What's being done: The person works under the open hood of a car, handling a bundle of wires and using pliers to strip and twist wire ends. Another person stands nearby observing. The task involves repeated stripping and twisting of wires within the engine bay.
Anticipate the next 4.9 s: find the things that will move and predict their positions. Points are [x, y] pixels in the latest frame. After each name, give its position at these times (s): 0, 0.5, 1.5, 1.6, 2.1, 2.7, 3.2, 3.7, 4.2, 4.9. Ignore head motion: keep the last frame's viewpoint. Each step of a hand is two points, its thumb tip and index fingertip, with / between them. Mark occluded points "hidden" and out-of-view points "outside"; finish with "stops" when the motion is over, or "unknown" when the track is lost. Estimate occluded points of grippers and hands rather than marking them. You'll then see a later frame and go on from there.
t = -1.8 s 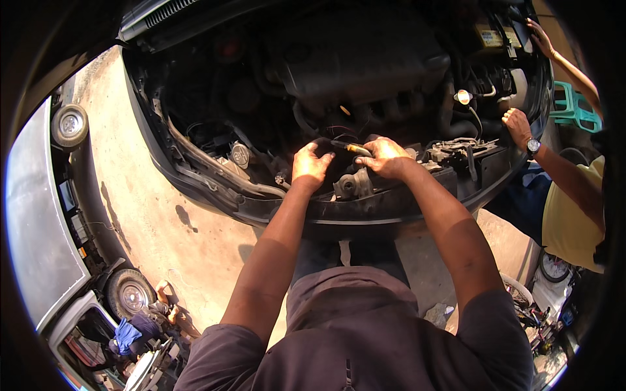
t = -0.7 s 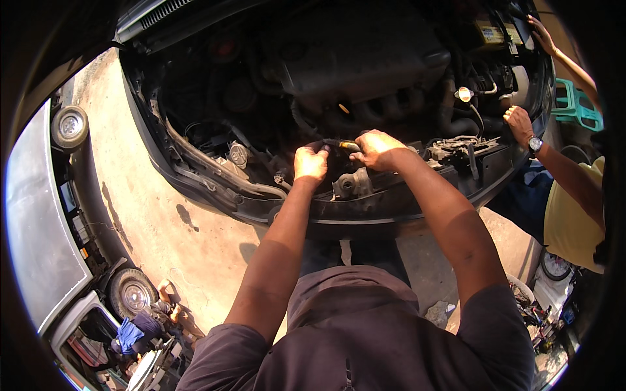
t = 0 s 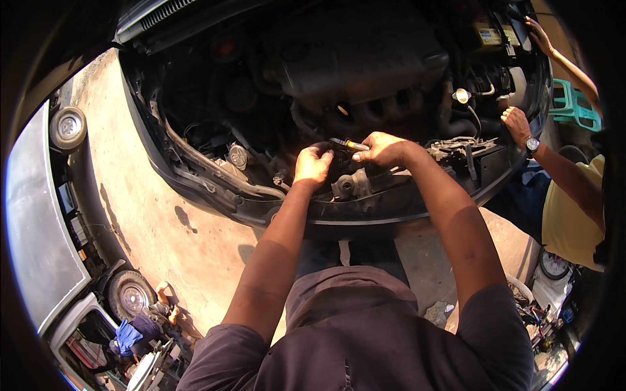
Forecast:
yellow-handled pliers: [356, 146] [370, 137] [392, 210] stops
wire bundle with connectors: [333, 145] [336, 150] [340, 144] [339, 146] [345, 141] [348, 144] [347, 148] [349, 142] [345, 137] [342, 136]
left hand: [332, 151]/[331, 148] [327, 146]/[322, 147] [321, 152]/[315, 150] [323, 155]/[316, 151] [322, 159]/[318, 153] [327, 161]/[322, 153] [323, 157]/[321, 151] [328, 161]/[322, 151] [322, 156]/[318, 147] [319, 153]/[315, 146]
right hand: [353, 157]/[363, 161] [365, 153]/[375, 153] [365, 152]/[370, 148] [354, 148]/[360, 143] [360, 129]/[354, 130] [375, 126]/[368, 131] [371, 124]/[366, 135] [374, 129]/[366, 129] [372, 132]/[363, 132] [369, 137]/[360, 137]

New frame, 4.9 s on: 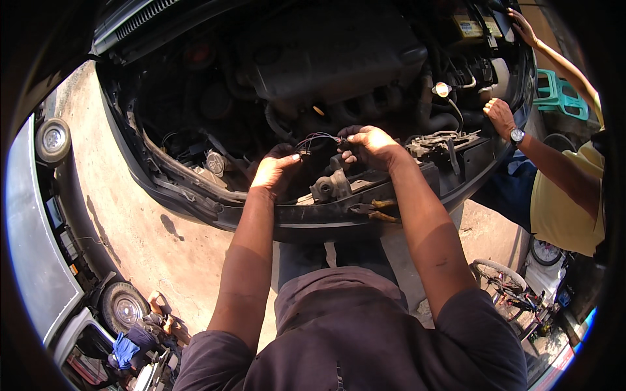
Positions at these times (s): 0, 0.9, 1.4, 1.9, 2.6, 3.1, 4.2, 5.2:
right hand: [348, 136]/[339, 136] [351, 132]/[343, 136] [348, 135]/[342, 140] [350, 137]/[341, 144] [345, 137]/[338, 139] [344, 136]/[338, 137] [343, 147]/[338, 144] [332, 153]/[331, 142]

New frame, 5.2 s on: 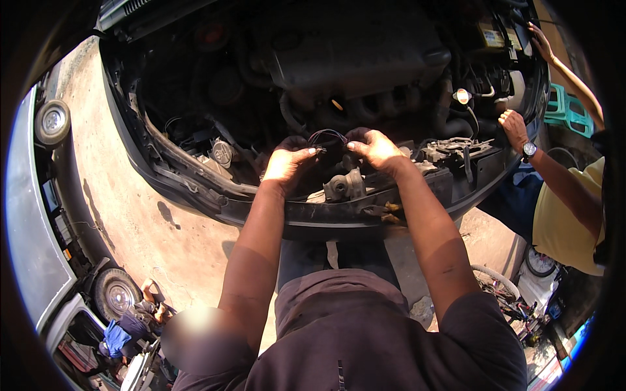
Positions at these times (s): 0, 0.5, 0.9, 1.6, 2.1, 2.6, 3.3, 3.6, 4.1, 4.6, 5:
left hand: [314, 150]/[310, 142] [318, 149]/[312, 143] [317, 148]/[312, 143] [319, 149]/[312, 143] [319, 148]/[312, 143] [316, 148]/[310, 143] [317, 148]/[311, 144] [321, 152]/[312, 144] [322, 159]/[314, 146] stops
right hand: [346, 150]/[344, 138] [327, 148]/[331, 147] [328, 139]/[335, 151] [356, 133]/[348, 137] [362, 124]/[358, 130] [356, 127]/[349, 137] [350, 147]/[347, 135] [352, 153]/[348, 135] [354, 152]/[351, 134] [356, 154]/[350, 136] [363, 154]/[355, 137]

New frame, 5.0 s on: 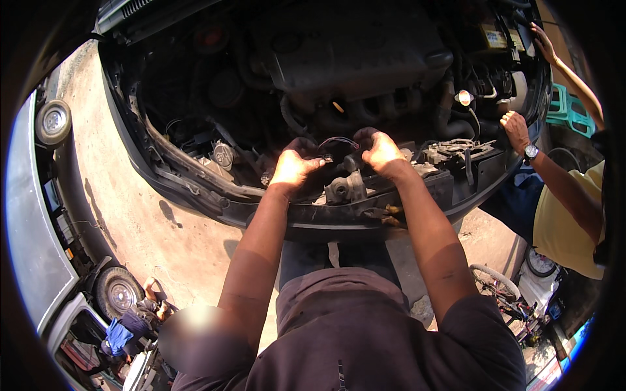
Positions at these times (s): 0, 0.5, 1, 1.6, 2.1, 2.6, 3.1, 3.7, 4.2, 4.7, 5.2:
wire bundle with connectors: [338, 140] [340, 139] [339, 139] [338, 138] [338, 138] [336, 137] [332, 134] [334, 136] [340, 143] [351, 144] [362, 145]
right hand: [364, 155]/[356, 138] [368, 150]/[361, 133] [367, 150]/[360, 135] [368, 152]/[360, 136] [367, 153]/[360, 137] [357, 155]/[354, 139] [350, 154]/[348, 138] [356, 154]/[350, 138] [356, 135]/[351, 146] [363, 138]/[360, 145] [378, 134]/[377, 134]

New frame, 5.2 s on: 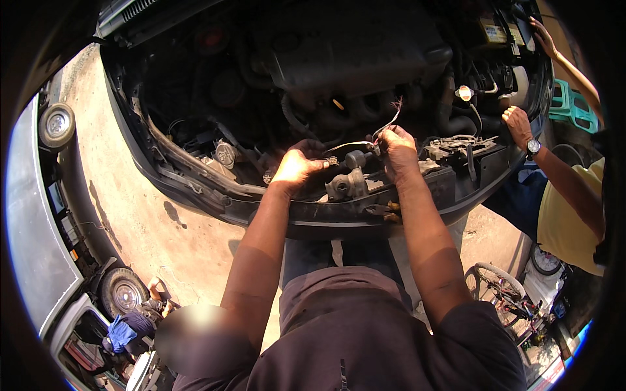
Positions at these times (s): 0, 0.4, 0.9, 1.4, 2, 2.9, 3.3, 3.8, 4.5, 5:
wire bundle with connectors: [363, 143] [361, 140] [362, 140] [358, 146] [355, 145] [344, 146] [345, 146] [343, 144] [341, 145] [340, 150]
right hand: [379, 131]/[378, 131] [379, 130]/[380, 129] [380, 129]/[385, 126] [374, 138]/[372, 131] [365, 136]/[364, 134] [349, 147]/[349, 154] [350, 141]/[351, 149] [349, 142]/[351, 151] [356, 146]/[350, 144] [362, 154]/[355, 152]

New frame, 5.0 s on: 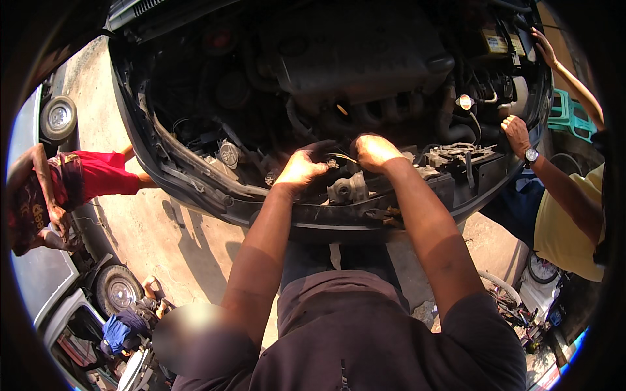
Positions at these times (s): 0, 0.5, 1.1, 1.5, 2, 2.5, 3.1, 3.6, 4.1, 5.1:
left hand: [330, 167]/[335, 147] [328, 178]/[335, 168] [332, 170]/[328, 156] [328, 159]/[323, 153] [332, 160]/[331, 151] [329, 162]/[326, 148] [330, 158]/[325, 144] [332, 160]/[328, 143] [334, 163]/[327, 143] [318, 162]/[325, 141]
right hand: [363, 159]/[356, 157] [355, 143]/[347, 141] [353, 150]/[352, 143] [352, 152]/[348, 147] [347, 154]/[344, 151] [352, 140]/[346, 140] [367, 141]/[360, 145] [368, 142]/[361, 141] [370, 142]/[365, 141] [370, 146]/[365, 145]

